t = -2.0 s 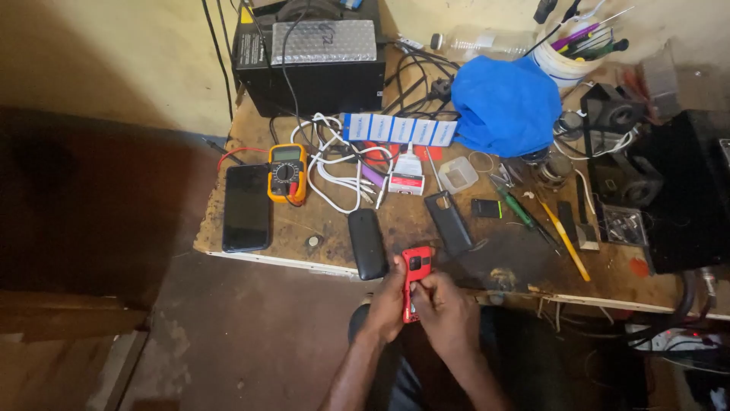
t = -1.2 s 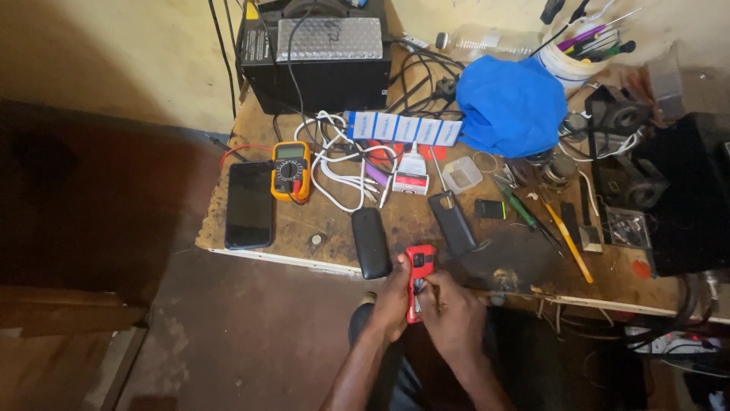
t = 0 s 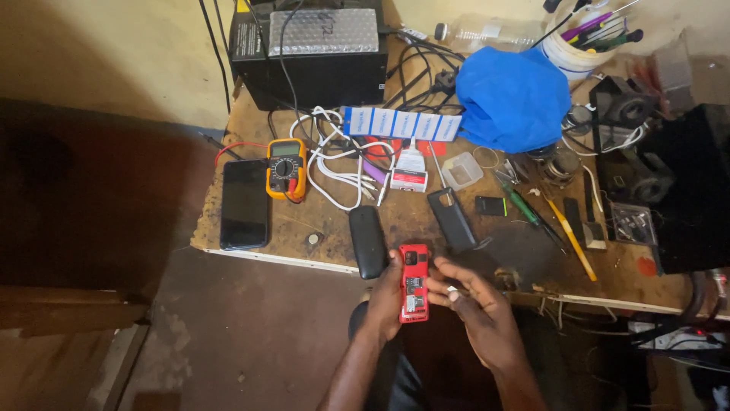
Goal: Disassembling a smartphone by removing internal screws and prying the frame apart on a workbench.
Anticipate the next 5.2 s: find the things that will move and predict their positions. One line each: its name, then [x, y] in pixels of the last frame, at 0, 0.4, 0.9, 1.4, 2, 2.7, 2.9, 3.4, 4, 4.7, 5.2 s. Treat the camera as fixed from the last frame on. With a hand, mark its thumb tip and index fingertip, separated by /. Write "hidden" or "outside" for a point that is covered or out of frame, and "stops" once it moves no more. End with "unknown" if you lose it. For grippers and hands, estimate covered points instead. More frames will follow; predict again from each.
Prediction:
red keypad phone: [414, 283] [416, 286] [422, 293] [431, 285] [440, 280] [441, 281] [438, 281] [434, 274] stops
small white SIM card: [452, 290] [453, 290] [455, 289] [457, 293] [469, 290] [463, 291] [463, 289] [460, 279] hidden hidden hidden
left hand: [392, 254]/[432, 266] [396, 252]/[436, 257] [413, 263]/[444, 275] [423, 268]/[438, 264] [427, 275]/[436, 269] [427, 286]/[441, 273] [428, 286]/[438, 274] [428, 275]/[421, 270] stops
right hand: [453, 293]/[442, 270] [457, 290]/[444, 286] [454, 292]/[455, 280] [458, 291]/[458, 288] [473, 290]/[472, 285] [467, 297]/[466, 290] [467, 294]/[465, 286] [466, 282]/[461, 277] [448, 277]/[442, 268] [449, 275]/[439, 268] [457, 288]/[441, 277]

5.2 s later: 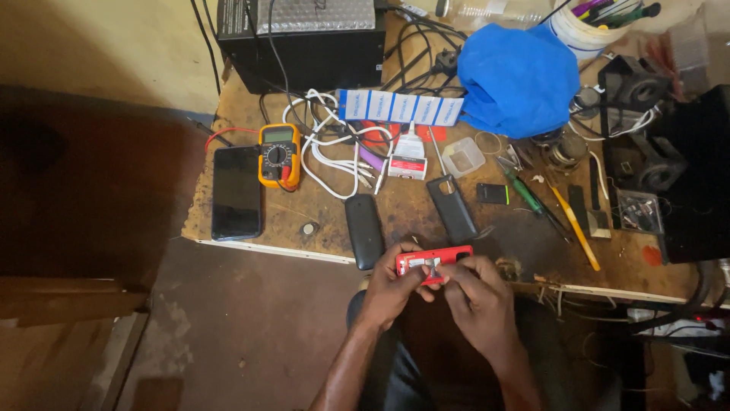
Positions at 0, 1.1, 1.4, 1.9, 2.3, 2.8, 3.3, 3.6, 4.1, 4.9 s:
right hand: [457, 280]/[441, 268] [446, 281]/[439, 262] [453, 282]/[447, 264] [449, 295]/[443, 273] [450, 292]/[444, 266] [441, 291]/[440, 261] [443, 296]/[438, 262] [442, 295]/[439, 262] [437, 287]/[436, 256] [466, 268]/[474, 242]

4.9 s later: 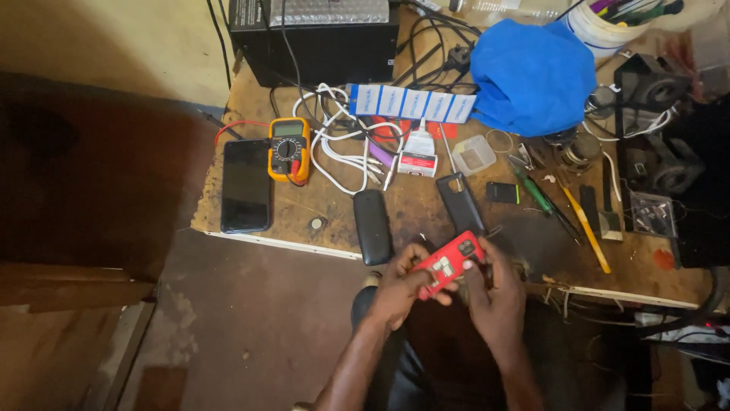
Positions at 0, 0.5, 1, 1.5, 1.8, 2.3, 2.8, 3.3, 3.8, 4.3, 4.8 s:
red keypad phone: [447, 265] [421, 256] [416, 250] [414, 245] [423, 253] [439, 259] [447, 278] [409, 264] [434, 253] [450, 224] [453, 223]
black back cover with camera cutout: [461, 204] [464, 209] [468, 211] [423, 252] [431, 254] [443, 259] [451, 279] [413, 265] hidden hidden hidden
black rounded keypad phone: [372, 227] [372, 227] [372, 227] [372, 227] [372, 227] [372, 227] [372, 227] [372, 227] [372, 227] [371, 223] [396, 228]
left hand: [434, 275]/[430, 266] [407, 239]/[435, 251] [394, 239]/[432, 236] [392, 240]/[433, 235] [433, 256]/[440, 248] [452, 274]/[457, 251] [463, 299]/[470, 281] [404, 256]/[420, 236] [442, 275]/[409, 218] [400, 244]/[370, 216] [385, 246]/[384, 220]
right hand: [473, 266]/[482, 241] [458, 247]/[468, 226] [492, 238]/[492, 230] [448, 278]/[441, 288] [446, 280]/[443, 298] [472, 263]/[466, 272] [464, 254]/[450, 260] [435, 269]/[430, 252] [441, 272]/[439, 239] [448, 231]/[451, 236] [449, 232]/[457, 244]

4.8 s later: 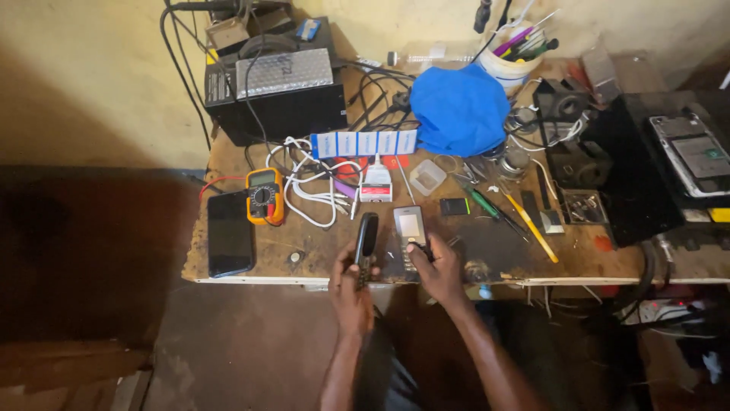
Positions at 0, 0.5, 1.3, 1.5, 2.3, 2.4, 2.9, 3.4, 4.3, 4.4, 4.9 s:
red keypad phone: [412, 237] [419, 238] [390, 282] [395, 284] [415, 287] [424, 290] [427, 303] [420, 300] [411, 296] [406, 296] [344, 277]
black back cover with camera cutout: hidden hidden [390, 282] [395, 284] [415, 287] [424, 290] [427, 303] [420, 300] [411, 296] [406, 296] [344, 277]
black rounded keypad phone: [365, 250] [368, 255] [372, 274] [375, 277] [395, 283] [404, 288] [411, 301] [405, 296] [399, 292] [394, 292] [334, 275]
white smartphone with exposed internals: [693, 154] [693, 154] [693, 154] [693, 154] [693, 154] [693, 154] [693, 154] [686, 151] [679, 155] [668, 156] [449, 241]
left hand: [357, 267]/[354, 245] [361, 273]/[358, 246] [377, 279]/[374, 262] [386, 282]/[395, 262] [414, 302]/[415, 271] [425, 301]/[429, 274] [425, 305]/[436, 287] [418, 303]/[418, 268] [409, 303]/[411, 265] [406, 300]/[405, 265] [344, 281]/[338, 249]
right hand: [409, 246]/[419, 256] [419, 248]/[419, 233] [397, 303]/[395, 272] [403, 307]/[407, 275] [416, 311]/[423, 266] [424, 316]/[429, 272] [463, 331]/[459, 281] [656, 185]/[713, 168] [650, 181]/[719, 152] [638, 190]/[702, 156] [446, 279]/[468, 226]

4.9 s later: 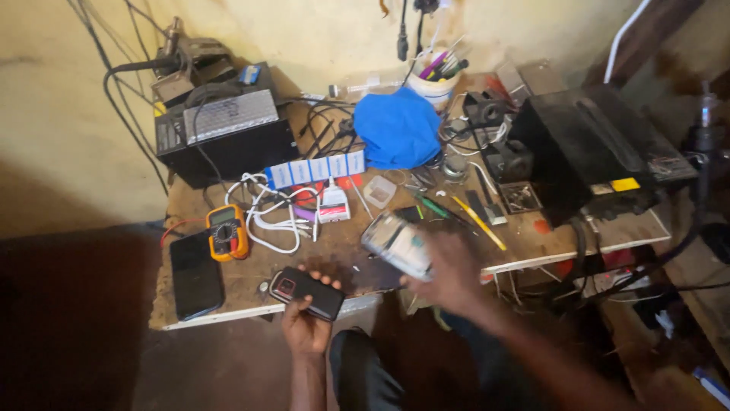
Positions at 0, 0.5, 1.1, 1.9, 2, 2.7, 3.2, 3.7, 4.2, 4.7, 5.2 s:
red keypad phone: [309, 295] [314, 295] [408, 288] [570, 114] stops
black back cover with camera cutout: [309, 295] [314, 295] [408, 288] [570, 114] stops
white smartphone with exposed internals: [404, 245] [343, 258] [346, 258] [346, 258] [346, 258] [340, 259] [346, 258] [363, 248] [387, 231] [391, 229] [415, 221]
left hand: [310, 299]/[302, 270] [315, 303]/[312, 269] [401, 316]/[405, 281] [370, 301]/[397, 273] [368, 303]/[396, 273] [320, 283]/[326, 287] [329, 279]/[322, 266] [334, 278]/[324, 270] [343, 282]/[325, 263] [332, 279]/[334, 274] [335, 278]/[337, 274]
right hand: [405, 281]/[417, 229] [347, 293]/[358, 241] [417, 291]/[410, 264] [559, 129]/[580, 103] [555, 130]/[584, 103] [359, 266]/[359, 247] [362, 269]/[367, 243] [384, 245]/[380, 244] [408, 237]/[404, 231] [412, 235]/[411, 237] [428, 231]/[423, 229]

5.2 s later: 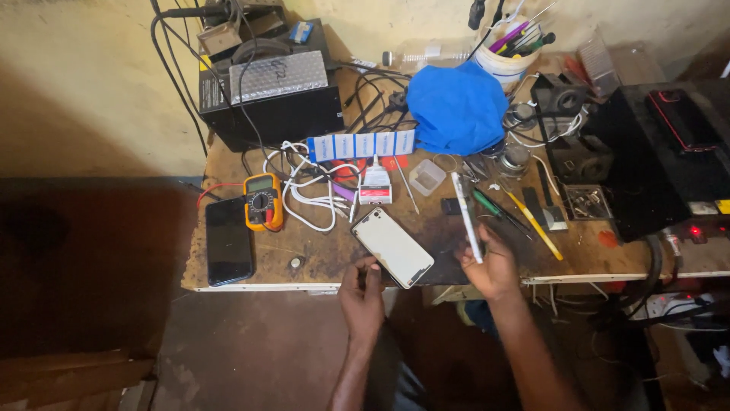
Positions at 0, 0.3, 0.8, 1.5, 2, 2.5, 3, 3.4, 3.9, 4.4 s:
white smartphone with exposed internals: [468, 217] [490, 214] [494, 213] [527, 227] [516, 224] [432, 251] [339, 268] [332, 269] stops
white smartphone back cover: [392, 248] [392, 248] [392, 248] [392, 248] [392, 248] [392, 248] [392, 248] [415, 233] [425, 246] [429, 240]
left hand: [373, 267]/[375, 262] [374, 266]/[378, 264] [373, 268]/[378, 263] [373, 267]/[378, 264] [373, 266]/[378, 263] [378, 276]/[395, 260] [337, 259]/[341, 248] [327, 267]/[335, 249] [320, 266]/[341, 251] [324, 262]/[342, 250]
right hand: [479, 229]/[473, 225] [498, 223]/[469, 223] [495, 225]/[468, 224] [521, 241]/[498, 231] [515, 239]/[490, 229] [454, 254]/[449, 246] [420, 255]/[423, 251] [447, 246]/[444, 245] [449, 253]/[454, 249] [383, 257]/[389, 254]

